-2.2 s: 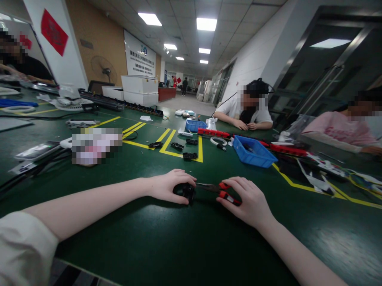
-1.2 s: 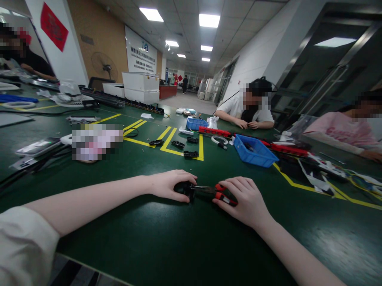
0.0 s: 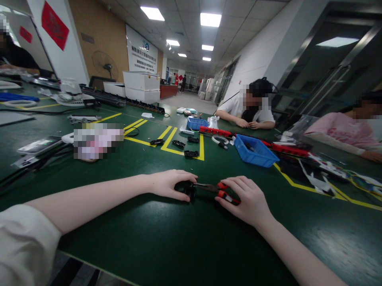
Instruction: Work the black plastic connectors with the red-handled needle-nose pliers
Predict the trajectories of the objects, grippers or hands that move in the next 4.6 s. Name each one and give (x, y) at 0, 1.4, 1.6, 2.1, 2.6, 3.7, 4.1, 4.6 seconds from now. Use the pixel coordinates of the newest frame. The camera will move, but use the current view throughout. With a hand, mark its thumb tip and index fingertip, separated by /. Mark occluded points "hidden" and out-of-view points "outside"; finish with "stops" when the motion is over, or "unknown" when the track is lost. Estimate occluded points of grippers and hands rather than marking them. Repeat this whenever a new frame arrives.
right hand: (218, 196)/(219, 182) (218, 197)/(219, 183) (217, 197)/(220, 184) (217, 198)/(220, 188) (217, 199)/(220, 188) (221, 199)/(215, 187) (218, 201)/(215, 191) (212, 204)/(218, 198)

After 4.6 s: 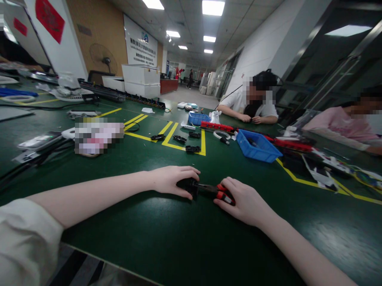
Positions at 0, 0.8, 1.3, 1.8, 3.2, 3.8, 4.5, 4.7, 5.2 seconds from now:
right hand: (214, 199)/(220, 193) (215, 196)/(219, 185) (214, 197)/(217, 188) (214, 198)/(217, 188) (215, 196)/(219, 187) (219, 195)/(220, 183) (218, 197)/(219, 183) (220, 193)/(221, 178) (220, 194)/(222, 182)

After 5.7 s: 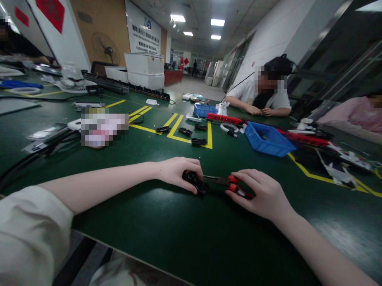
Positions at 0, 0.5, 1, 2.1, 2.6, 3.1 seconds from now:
left hand: (196, 194)/(200, 182) (196, 194)/(200, 181) (195, 189)/(201, 179) (196, 185)/(201, 176) stops

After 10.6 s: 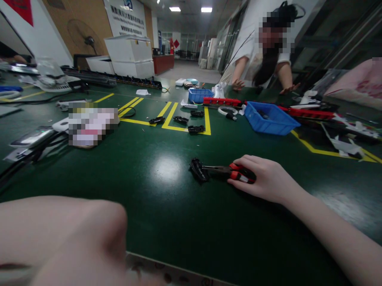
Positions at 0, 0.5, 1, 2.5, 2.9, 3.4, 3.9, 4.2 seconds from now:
red-handled needle-nose pliers: (231, 172) (234, 165) (233, 163) (229, 170) stops
right hand: (231, 179)/(232, 169) (234, 170)/(232, 155) (232, 170)/(229, 153) (229, 174)/(230, 163) stops

